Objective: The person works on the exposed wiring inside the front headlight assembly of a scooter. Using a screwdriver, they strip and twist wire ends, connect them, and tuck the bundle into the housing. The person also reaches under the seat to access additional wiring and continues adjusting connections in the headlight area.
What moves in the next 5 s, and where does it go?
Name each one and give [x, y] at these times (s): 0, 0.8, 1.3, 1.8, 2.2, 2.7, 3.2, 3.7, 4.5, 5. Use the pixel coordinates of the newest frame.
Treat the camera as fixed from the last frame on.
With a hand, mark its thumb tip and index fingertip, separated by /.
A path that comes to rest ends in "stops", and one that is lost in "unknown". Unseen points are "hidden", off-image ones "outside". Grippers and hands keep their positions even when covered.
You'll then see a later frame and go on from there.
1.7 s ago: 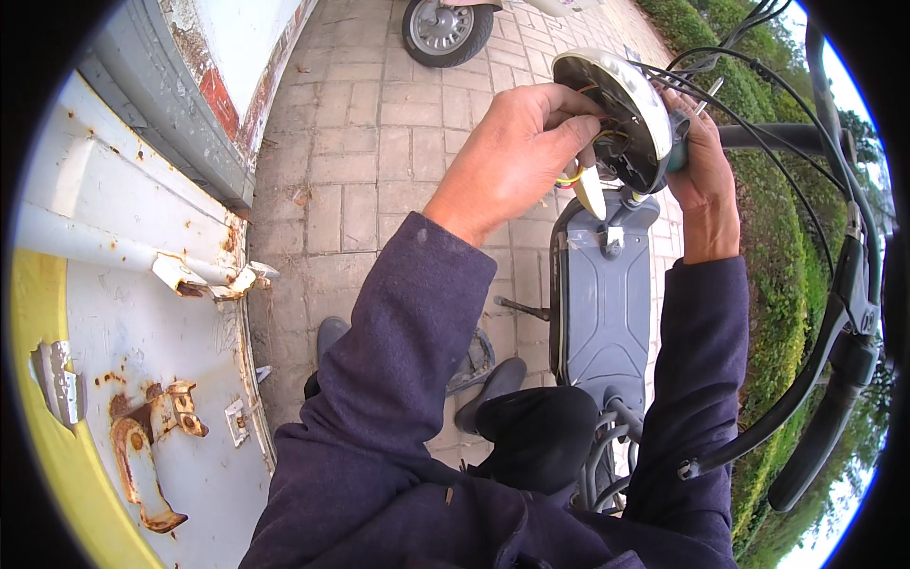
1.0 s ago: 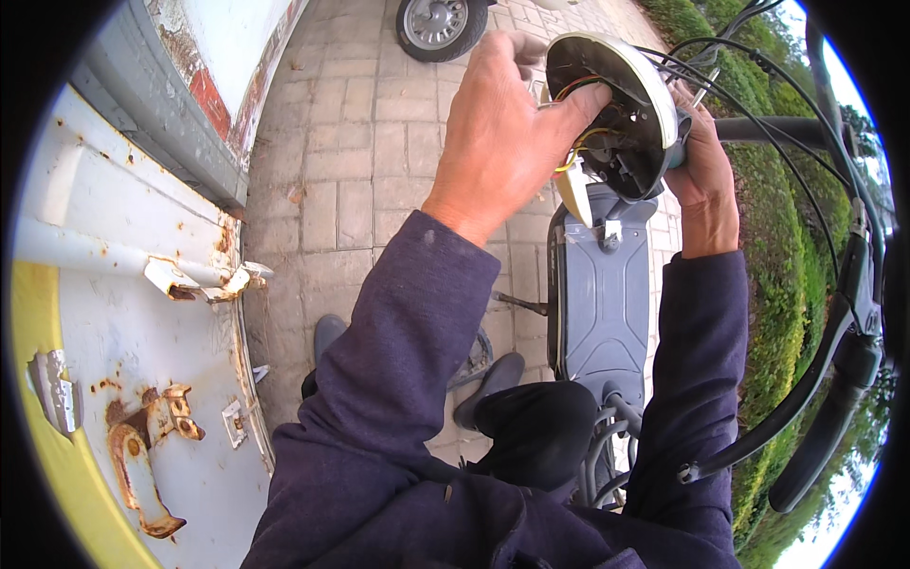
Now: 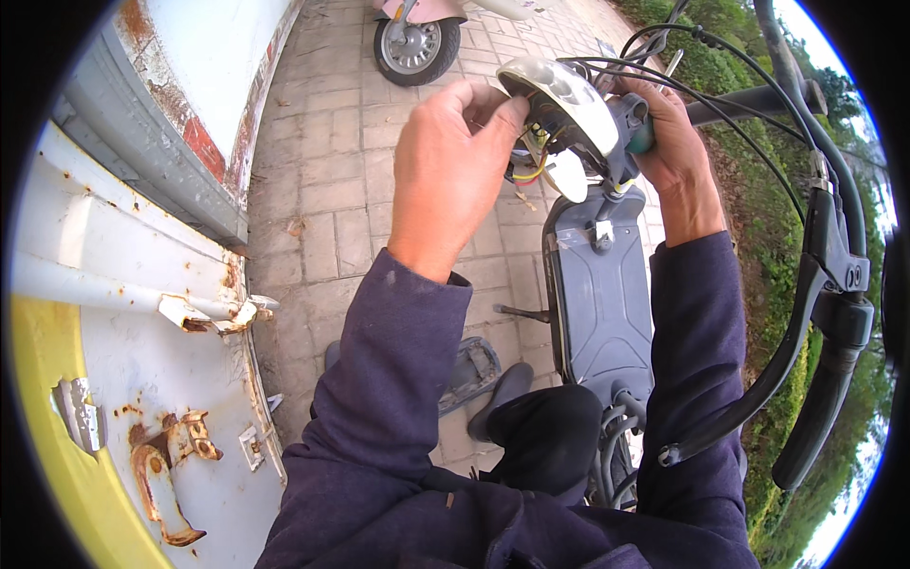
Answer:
scooter headlight assembly with exposed wires: [566, 117] [567, 123] [575, 124] [589, 131] [586, 130] [576, 128] stops
green-handled screwdriver: [640, 137] [632, 151] [670, 201] [590, 244] [584, 238] [568, 232] [576, 227] stops
short wire with black connectors: hidden [502, 192] [521, 204] [554, 210] hidden hidden hidden hidden hidden hidden
left hand: [520, 103]/[505, 109] [543, 157]/[539, 156] [548, 171]/[549, 176] [574, 189]/[570, 187] [568, 188]/[565, 189] [559, 180]/[554, 184] [570, 181]/[565, 185] [564, 177]/[557, 180] [563, 179]/[556, 179] [568, 184]/[559, 184]
right hand: [624, 75]/[606, 76] [612, 88]/[601, 87] [688, 150]/[675, 151] [599, 176]/[575, 184] [587, 176]/[575, 179] [573, 168]/[558, 175] [585, 163]/[577, 178] [583, 162]/[576, 180] [578, 163]/[575, 179] [583, 164]/[576, 169]

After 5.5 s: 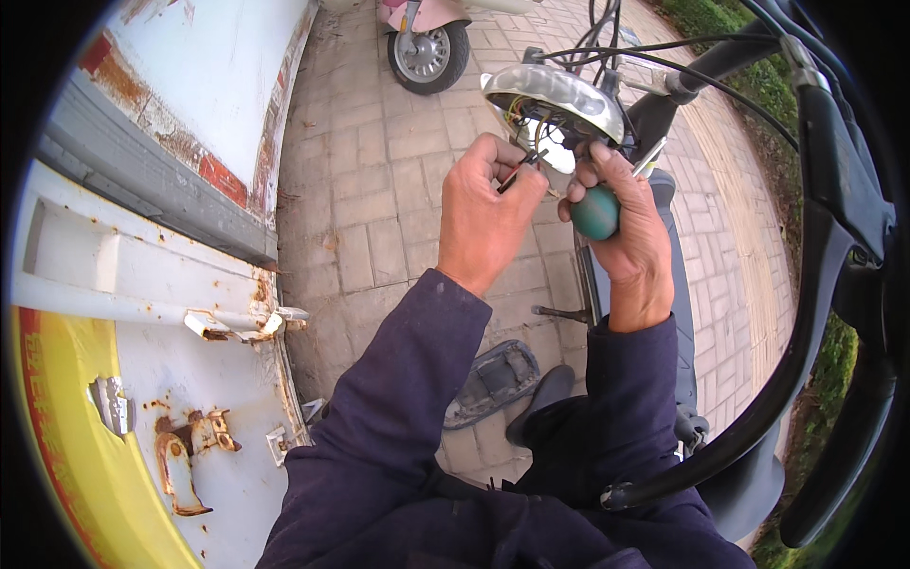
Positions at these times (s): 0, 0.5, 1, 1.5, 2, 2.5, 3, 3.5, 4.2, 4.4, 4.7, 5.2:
scooter headlight assembly with exposed wires: [556, 104] [567, 112] [536, 104] [529, 100] [501, 83] [514, 53] [541, 67] [486, 59] [578, 101] [566, 106] [553, 100] [535, 96]
green-handled screwdriver: [594, 212] [611, 226] [591, 253] [613, 110] [601, 114] [623, 104] [628, 131] [605, 148] [632, 173] [631, 172] [624, 175] [628, 154]
short wire with black connectors: [516, 175] [493, 103] [491, 143] [482, 129] [459, 112] [436, 98] [414, 85] [390, 79] [426, 126] [429, 140] [412, 147] [423, 140]
left hand: [532, 170]/[527, 170] [472, 119]/[495, 111] [487, 142]/[494, 149] [485, 127]/[484, 127] [561, 117]/[497, 110] [528, 110]/[494, 79] [554, 129]/[525, 93] [511, 128]/[484, 86] [556, 152]/[526, 98] [565, 154]/[532, 103] [561, 142]/[538, 101] [552, 132]/[533, 116]
right hand: [604, 147]/[591, 153] [611, 163]/[597, 169] [571, 185]/[555, 179] [575, 52]/[566, 65] [559, 48]/[551, 55] [616, 29]/[596, 39] [620, 54]/[598, 62] [606, 76]/[593, 79] [631, 113]/[603, 101] [622, 109]/[598, 105] [611, 106]/[592, 104] [575, 161]/[643, 99]

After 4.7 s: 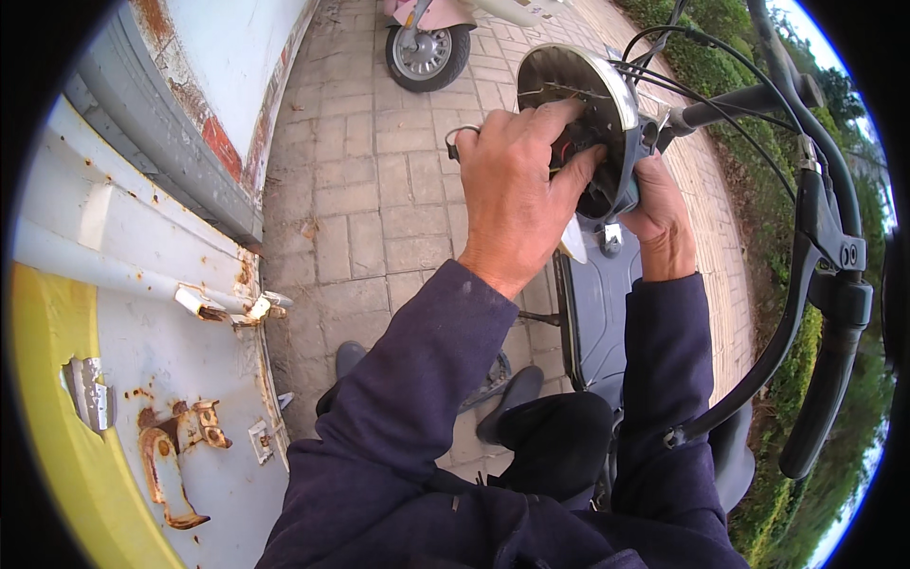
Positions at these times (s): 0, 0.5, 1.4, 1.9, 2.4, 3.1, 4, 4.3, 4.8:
scooter headlight assembly with exposed wires: [583, 119] [580, 115] [593, 106] [603, 105] [589, 131] [603, 143] [609, 148] [611, 150] [619, 154]
green-handled screwdriver: [628, 192] [636, 174] [649, 138] [651, 137] [635, 188] [615, 248] [615, 256] [609, 261] [618, 257]
short wire with black connectors: [458, 139] [469, 135] [482, 145] [489, 152] [492, 166] [510, 184] hidden hidden [570, 225]
left hand: [594, 159]/[582, 120] [589, 148]/[574, 132] [578, 174]/[564, 156] [581, 211]/[593, 195] [565, 230]/[584, 215] [569, 236]/[584, 229] [566, 238]/[574, 220] [571, 238]/[577, 222] [580, 239]/[580, 215]
right hand: [626, 132]/[608, 127] [604, 176]/[662, 132] [642, 135]/[658, 134] [641, 134]/[657, 142] [618, 172]/[642, 174] [619, 177]/[611, 170] [629, 193]/[608, 197] [605, 206]/[597, 206] [623, 205]/[612, 204]

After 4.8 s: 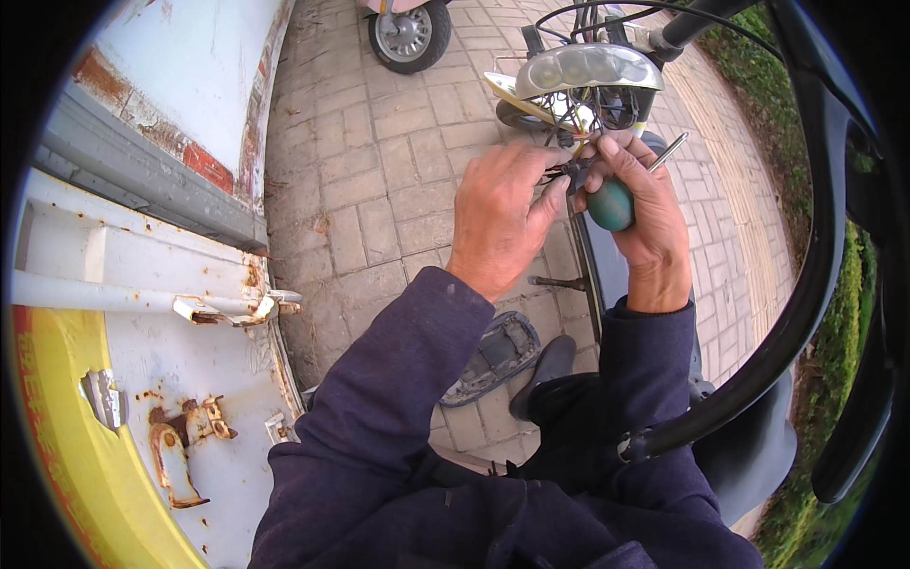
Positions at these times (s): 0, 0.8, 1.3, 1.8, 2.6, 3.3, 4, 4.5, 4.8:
scooter headlight assembly with exposed wires: [589, 85] [571, 79] stops
green-handled screwdriver: [611, 203] [601, 207] [598, 201] [598, 202] [607, 226] [596, 210] [597, 199] [591, 194] [587, 198]
short wire with black connectors: [549, 175] [553, 163] [543, 165] [541, 165] [513, 165] [511, 149] [523, 162] stops
left hand: [563, 189]/[557, 161] [547, 178]/[546, 159] [553, 172]/[548, 147] [559, 173]/[554, 151] [544, 143]/[523, 129] [534, 148]/[526, 125] [560, 175]/[552, 138] [552, 169]/[540, 142] [563, 169]/[552, 147]
right hand: [606, 143]/[594, 144] [581, 150]/[575, 151] [580, 149]/[573, 147] [579, 155]/[572, 149] [586, 181]/[575, 173] [581, 166]/[573, 158] [579, 157]/[581, 154] [580, 152]/[581, 152] [575, 149]/[577, 152]

